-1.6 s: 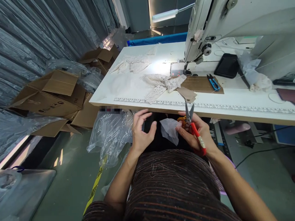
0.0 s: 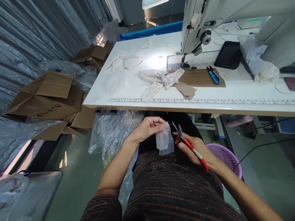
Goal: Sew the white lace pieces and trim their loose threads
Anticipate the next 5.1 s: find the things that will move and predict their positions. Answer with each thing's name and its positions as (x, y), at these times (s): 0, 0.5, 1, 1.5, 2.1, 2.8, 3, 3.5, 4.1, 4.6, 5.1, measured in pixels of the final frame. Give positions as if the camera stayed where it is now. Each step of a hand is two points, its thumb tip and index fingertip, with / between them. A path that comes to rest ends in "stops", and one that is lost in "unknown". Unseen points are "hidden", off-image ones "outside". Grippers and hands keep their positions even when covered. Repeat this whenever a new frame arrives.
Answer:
red and yellow scissors: (187, 143) (196, 135) (192, 133) (191, 149) (187, 147) (188, 144) (187, 145) (188, 134) (199, 131) (190, 131) (186, 129)
sheer white mesh piece: (165, 139) (166, 140) (164, 145) (156, 145) (154, 144) (154, 144) (153, 144) (160, 145) (171, 140) (160, 130) (161, 118)
left hand: (170, 128)/(168, 129) (176, 132)/(173, 128) (179, 140)/(172, 139) (171, 139)/(168, 140) (169, 137)/(165, 139) (170, 137)/(165, 139) (170, 138)/(166, 138) (173, 138)/(170, 139) (164, 146)/(163, 140) (149, 125)/(148, 128) (166, 118)/(157, 102)
right hand: (177, 145)/(172, 137) (181, 133)/(179, 131) (175, 133)/(176, 126) (182, 154)/(177, 149) (177, 152)/(181, 151) (176, 150)/(185, 151) (175, 151)/(187, 151) (172, 140)/(172, 125) (184, 131)/(184, 123) (178, 129)/(180, 121) (169, 129)/(171, 122)

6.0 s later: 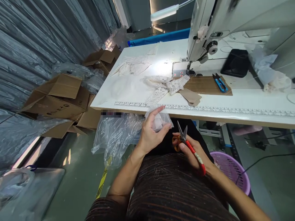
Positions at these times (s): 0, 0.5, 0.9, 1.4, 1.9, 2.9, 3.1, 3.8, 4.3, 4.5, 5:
red and yellow scissors: (188, 144) (181, 144) (181, 144) (181, 145) (182, 146) (187, 141) (185, 146) (183, 147) (185, 149) (185, 147) (228, 114)
sheer white mesh piece: (160, 120) (157, 120) (156, 120) (157, 121) (158, 122) (163, 128) (163, 126) (162, 126) (161, 126) (161, 126) (159, 127)
left hand: (170, 126)/(163, 108) (167, 126)/(160, 110) (167, 126)/(159, 110) (167, 126)/(159, 110) (169, 128)/(161, 111) (172, 130)/(166, 119) (171, 128)/(166, 117) (170, 129)/(167, 116) (171, 129)/(168, 116) (171, 130)/(168, 117) (169, 134)/(161, 118)
right hand: (177, 145)/(172, 137) (171, 142)/(168, 136) (171, 144)/(169, 141) (172, 144)/(169, 143) (172, 144)/(174, 151) (173, 139)/(173, 129) (175, 145)/(171, 139) (173, 144)/(171, 141) (175, 144)/(173, 151) (173, 144)/(170, 146) (211, 113)/(227, 102)

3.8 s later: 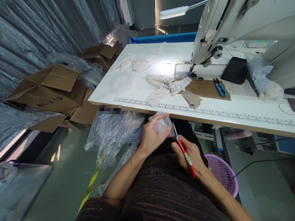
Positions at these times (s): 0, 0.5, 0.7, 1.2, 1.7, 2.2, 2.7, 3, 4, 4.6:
red and yellow scissors: (182, 147) (183, 149) (183, 147) (225, 117) (223, 106) stops
sheer white mesh piece: (163, 125) (161, 125) (162, 125) (159, 127) (148, 127) (124, 79) (110, 91) (99, 97) hidden (129, 96)
left hand: (170, 128)/(169, 116) (171, 129)/(169, 116) (171, 129)/(169, 116) (169, 133)/(162, 117) (159, 124)/(152, 118) (121, 82)/(117, 82) (117, 82)/(119, 84) (92, 83)/(102, 91) (120, 87)/(121, 89) (118, 85)/(112, 87)
right hand: (172, 144)/(169, 141) (174, 144)/(171, 151) (172, 144)/(169, 146) (211, 116)/(225, 106) (183, 128)/(181, 108) (139, 78)/(144, 89) (119, 91)/(122, 83) (120, 86)/(120, 90) unknown

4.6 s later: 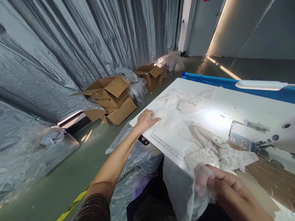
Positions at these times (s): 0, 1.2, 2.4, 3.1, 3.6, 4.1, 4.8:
sheer white mesh piece: (187, 187) (166, 196) (157, 119) (163, 122) stops
sheer white mesh piece: (164, 120) (158, 184) (157, 119) (163, 122) stops
white lace piece: (237, 160) (237, 160) (237, 160) (239, 153) (221, 213) (205, 187) (204, 197)
white lace piece: (201, 155) (201, 155) (201, 155) (214, 160) (225, 165) (219, 165) (226, 180)
white lace piece: (201, 134) (201, 134) (201, 134) (222, 151) (254, 177) (237, 179) (237, 179)
left hand: (160, 120)/(154, 119) (163, 177)/(172, 178) (161, 114)/(157, 111) (233, 152)/(225, 150) (198, 189)/(230, 216) (189, 187)/(181, 172) (207, 200)/(202, 193)
right hand: (209, 173)/(201, 194) (183, 206)/(181, 188) unknown

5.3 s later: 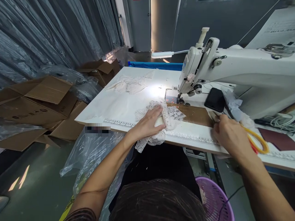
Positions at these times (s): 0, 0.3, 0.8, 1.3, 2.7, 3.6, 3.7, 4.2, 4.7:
blue thread snips: (199, 133) (196, 141) (192, 156) (180, 162) hidden (196, 163) (203, 144) (163, 187) (173, 161)
tan cardboard pattern piece: (213, 117) (221, 120) stops
white lace piece: (150, 140) (156, 145) (168, 155) (166, 164) (157, 164) (146, 170) (146, 170) (142, 173) (142, 173)
white lace piece: (170, 120) (167, 124) (174, 134) (174, 134) (174, 134) (174, 134) (174, 134) (150, 151) (154, 151)
white lace piece: (161, 109) (161, 109) (165, 109) (158, 121) stops
left hand: (166, 127)/(165, 110) (156, 116)/(155, 107) (151, 109)/(159, 100) (180, 184)/(169, 151) (167, 157)/(163, 159) (149, 159)/(148, 151) (151, 158)/(150, 150) (136, 132)/(156, 140) (158, 161)/(159, 151)
right hand: (217, 124)/(217, 122) (171, 144)/(172, 138) (179, 157)/(180, 151) (168, 161)/(168, 158) (168, 155)/(170, 167) (182, 153)/(186, 157) (190, 140)/(196, 137) (153, 185)/(146, 173) (161, 160)/(163, 166)

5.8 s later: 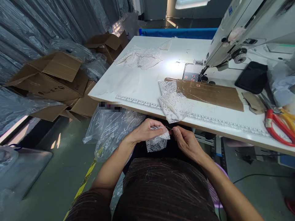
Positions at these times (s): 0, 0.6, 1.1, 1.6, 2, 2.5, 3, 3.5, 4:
blue thread snips: (171, 130) (182, 141) (177, 151) (173, 137) (202, 137) (165, 140) (170, 133) (168, 135) (177, 140)
white lace piece: (156, 145) (156, 145) (156, 145) (156, 145) (152, 145) (149, 145) (146, 145) stops
white lace piece: (161, 132) (161, 133) (169, 159) (158, 140) (159, 140) (154, 140) (163, 139) (162, 141) (155, 141)
left hand: (169, 132)/(168, 135) (168, 134)/(170, 135) (158, 147)/(163, 132) (156, 133)/(155, 125) (152, 133)/(152, 128) (155, 135)/(154, 131) (150, 135)/(148, 138) (147, 130)/(147, 132) (148, 125)/(149, 125)
right hand: (173, 130)/(173, 139) (184, 135)/(175, 145) (167, 155)/(167, 156) (166, 135)/(164, 135) (193, 132)/(193, 122) (153, 142)/(156, 137) (163, 135)/(168, 139) (162, 136)/(166, 140) (169, 138)/(162, 131)

